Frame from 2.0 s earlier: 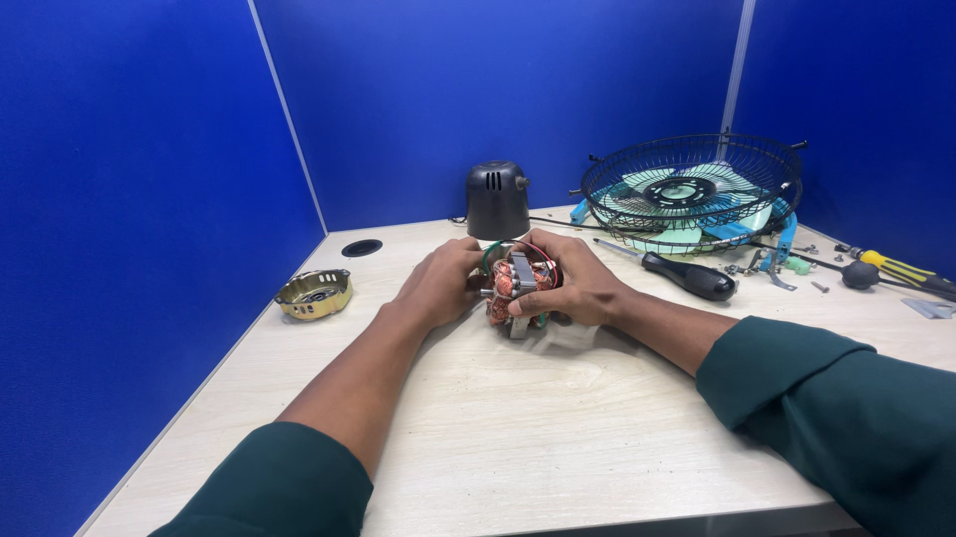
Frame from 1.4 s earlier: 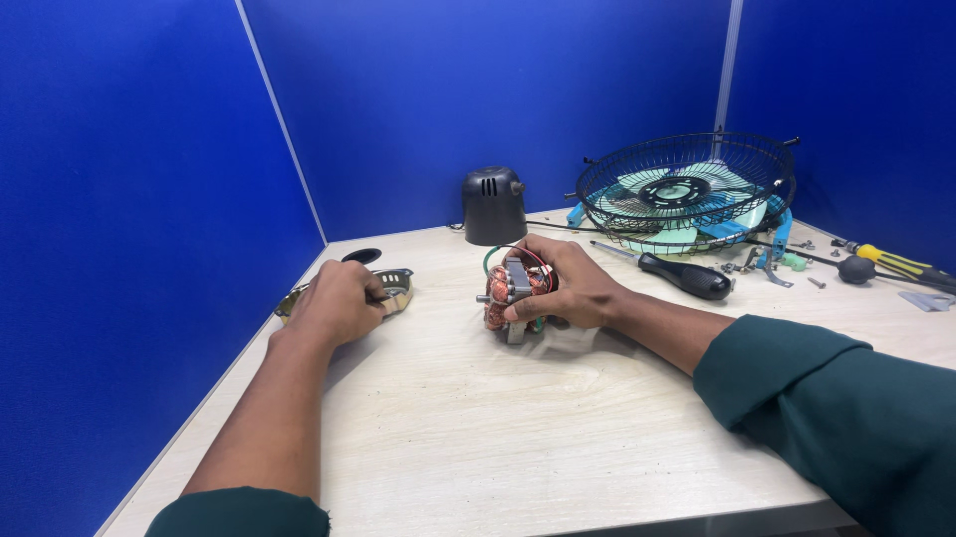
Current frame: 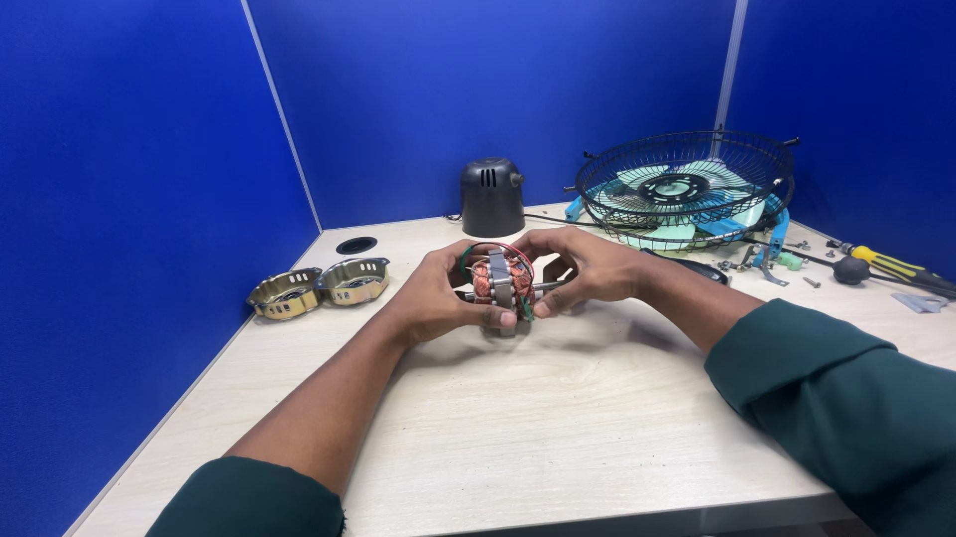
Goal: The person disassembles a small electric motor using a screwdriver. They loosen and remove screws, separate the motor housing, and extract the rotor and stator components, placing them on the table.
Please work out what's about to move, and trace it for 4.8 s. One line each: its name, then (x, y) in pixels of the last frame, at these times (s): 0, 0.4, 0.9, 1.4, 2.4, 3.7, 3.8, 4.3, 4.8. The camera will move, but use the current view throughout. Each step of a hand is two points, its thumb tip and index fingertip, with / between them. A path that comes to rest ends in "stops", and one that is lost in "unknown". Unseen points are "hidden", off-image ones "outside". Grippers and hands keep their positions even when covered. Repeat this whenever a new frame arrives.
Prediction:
silver rotor with shaft: (502, 294) (480, 295) (464, 305) (449, 313) (349, 255) (318, 276) (319, 275) (308, 281) (308, 281)
left hand: (511, 328)/(504, 254) (449, 311)/(433, 296) (471, 307)/(466, 304) (419, 329)/(422, 315) (361, 279)/(361, 238) (316, 289)/(321, 266) (319, 291)/(325, 265) (452, 231)/(447, 208) (513, 283)/(502, 250)
right hand: (547, 316)/(516, 261) (543, 301)/(517, 248) (513, 323)/(505, 267) (523, 318)/(512, 268) (525, 316)/(512, 266) (523, 317)/(514, 265) (523, 317)/(514, 265) (517, 317)/(504, 265) (520, 335)/(499, 272)

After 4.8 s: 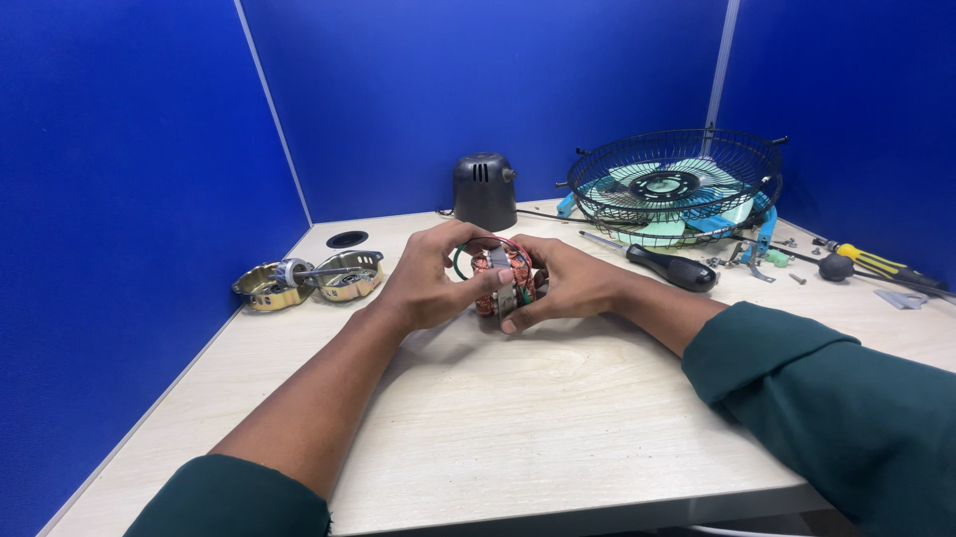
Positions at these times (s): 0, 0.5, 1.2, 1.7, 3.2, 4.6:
stator with copper windings: (503, 280) (506, 271) (503, 274) (448, 243) (373, 230) (373, 230)
silver rotor with shaft: (294, 273) (294, 273) (294, 273) (294, 273) (294, 273) (359, 210)
left hand: (505, 278)/(494, 245) (487, 277)/(477, 227) (510, 316)/(468, 244) (465, 267)/(430, 268) (264, 243)/(285, 223) (367, 218)/(346, 205)
right hand: (511, 330)/(491, 267) (517, 304)/(502, 247) (521, 305)/(505, 257) (523, 281)/(523, 235) (518, 286)/(514, 254) (514, 278)/(512, 253)

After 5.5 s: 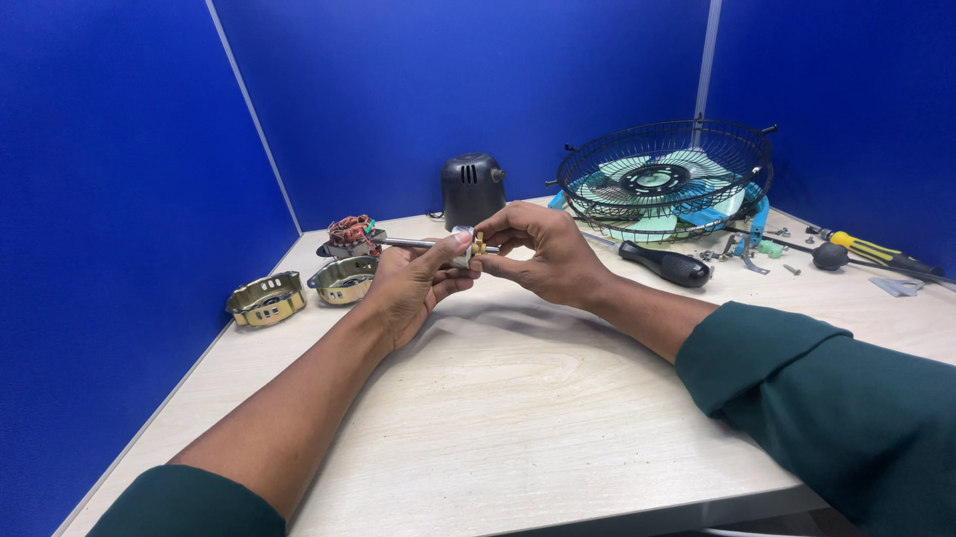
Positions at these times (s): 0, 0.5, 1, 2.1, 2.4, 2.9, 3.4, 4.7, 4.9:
silver rotor with shaft: (462, 248) (461, 248) (460, 239) (288, 263) (291, 271) (317, 274) hidden hidden hidden
small yellow plastic spacer: (480, 246) (479, 249) (492, 237) (506, 252) (504, 250) (505, 254) (501, 259) stops
left hand: (465, 236)/(470, 249) (461, 230)/(468, 253) (459, 241)/(464, 232) (296, 280)/(286, 248) (294, 277)/(286, 256) (306, 277)/(292, 259) (323, 294)/(329, 266) (338, 290)/(328, 275) (324, 292)/(325, 269)
right hand: (477, 263)/(477, 237) (476, 271)/(476, 245) (488, 249)/(491, 238) (500, 264)/(503, 242) (499, 265)/(502, 243) (500, 266)/(503, 245) (498, 272)/(499, 251) stops

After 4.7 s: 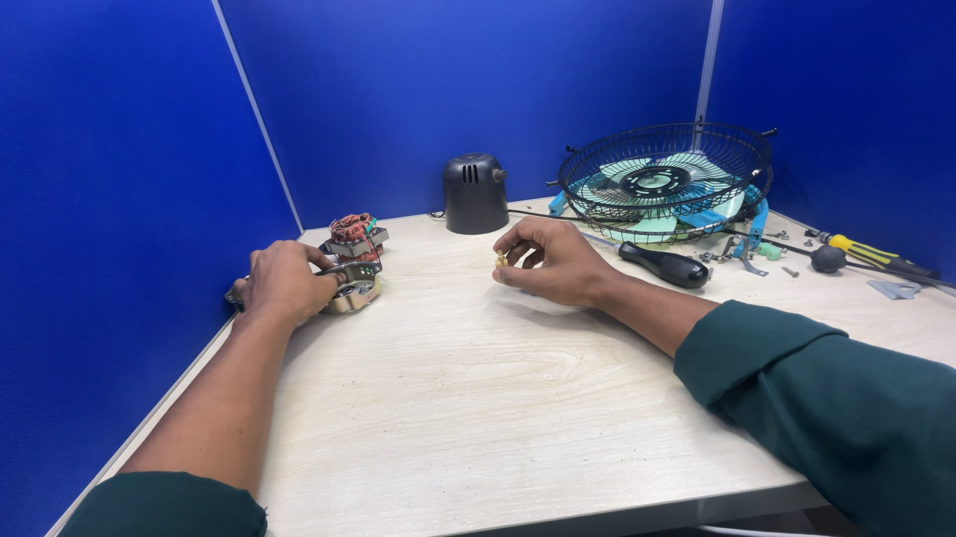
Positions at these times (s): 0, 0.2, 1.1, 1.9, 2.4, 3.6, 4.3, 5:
small yellow plastic spacer: (500, 260) (499, 261) (477, 261) hidden hidden hidden (329, 294) (329, 294)
left hand: (339, 288)/(329, 273) (325, 291)/(327, 268) (471, 274)/(471, 262) (316, 292)/(326, 274) (320, 277)/(325, 266) (454, 296)/(453, 286) (286, 276)/(281, 244) (281, 278)/(271, 265)
right hand: (497, 273)/(499, 255) (496, 272)/(498, 254) (484, 269)/(482, 269) (491, 261)/(494, 269) (492, 264)/(496, 272) (528, 279)/(532, 273) (527, 281)/(530, 268) (523, 284)/(524, 273)

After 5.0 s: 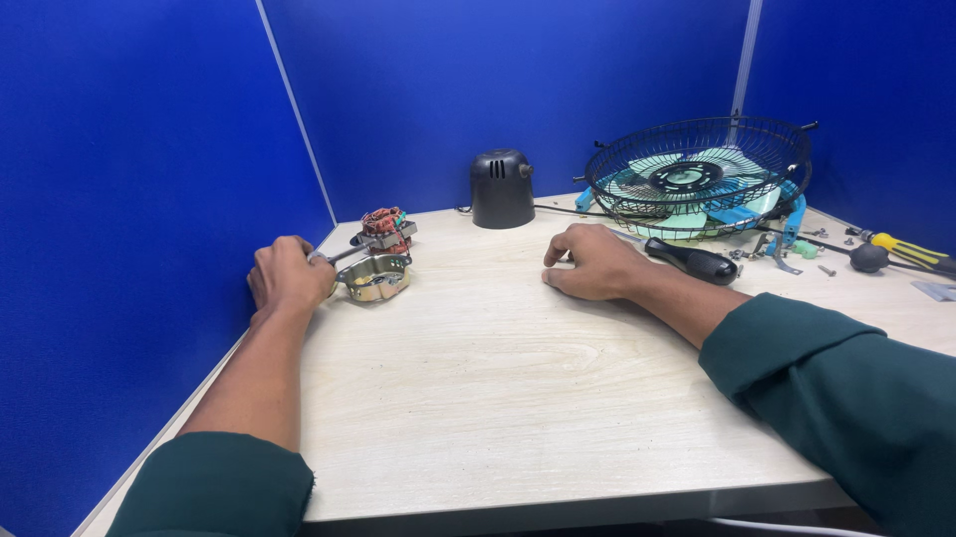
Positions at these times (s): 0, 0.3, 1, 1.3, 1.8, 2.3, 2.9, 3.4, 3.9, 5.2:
silver rotor with shaft: (318, 261) (337, 220) (473, 260) (475, 263) (473, 269) (472, 269) (515, 285) (475, 274) (467, 267) (466, 268)
small yellow plastic spacer: (361, 280) (361, 280) hidden hidden hidden hidden hidden (526, 254) (539, 238) (530, 253)
left hand: (317, 263)/(309, 251) (335, 220)/(322, 210) (477, 269)/(470, 251) (481, 272)/(471, 252) (369, 279)/(366, 270) (371, 256)/(375, 250) (518, 260)/(521, 253) (469, 299)/(496, 251) (478, 289)/(471, 256) (482, 288)/(464, 265)
right hand: (550, 276)/(552, 266) (546, 273)/(550, 260) (529, 256)/(528, 257) (525, 273)/(525, 268) (530, 287)/(528, 283) (527, 288)/(524, 285) (521, 277)/(516, 246) (528, 267)/(524, 242) (541, 248)/(534, 223) (534, 258)/(533, 253)

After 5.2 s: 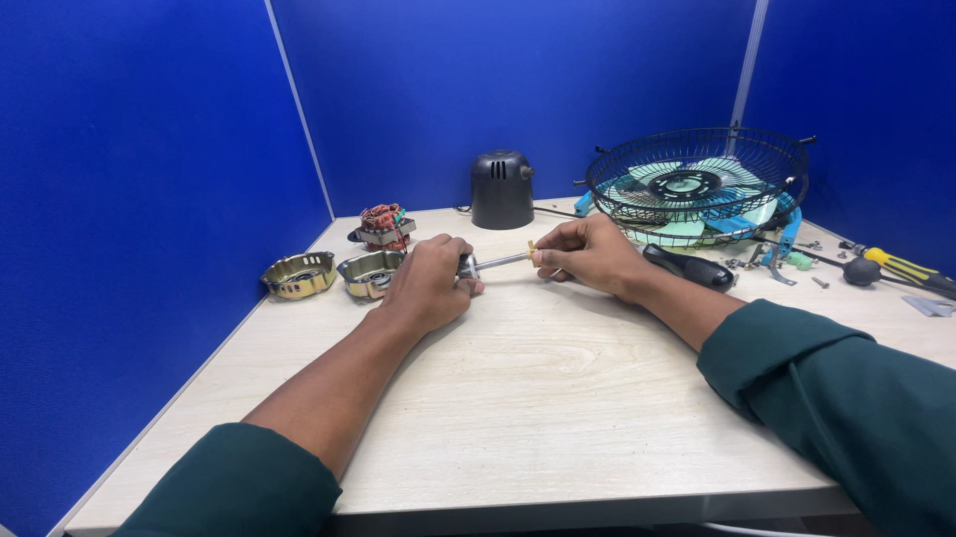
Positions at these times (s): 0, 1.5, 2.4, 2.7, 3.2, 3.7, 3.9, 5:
silver rotor with shaft: (469, 267) (498, 271) (505, 249) (519, 262) (540, 254) stops
pale brass motor end cap: (372, 274) (372, 274) (372, 274) (372, 274) (372, 274) (384, 276) (418, 266) (448, 259)
gold motor end cap: (300, 276) (300, 276) (300, 276) (300, 276) (320, 274) (301, 277) (293, 278) hidden
small yellow plastic spacer: (532, 254) (510, 271) (513, 246) (521, 253) (542, 245) stops
left hand: (485, 287)/(467, 263) (514, 296)/(504, 261) (518, 269)/(502, 240) (507, 259)/(491, 236) (320, 261)/(314, 251) (376, 306)/(364, 263) (415, 294)/(395, 260) (352, 287)/(336, 279)
right hand: (537, 259)/(536, 254) (519, 283)/(510, 266) (525, 242)/(521, 234) (526, 237)/(524, 238) (543, 228)/(542, 227) stops

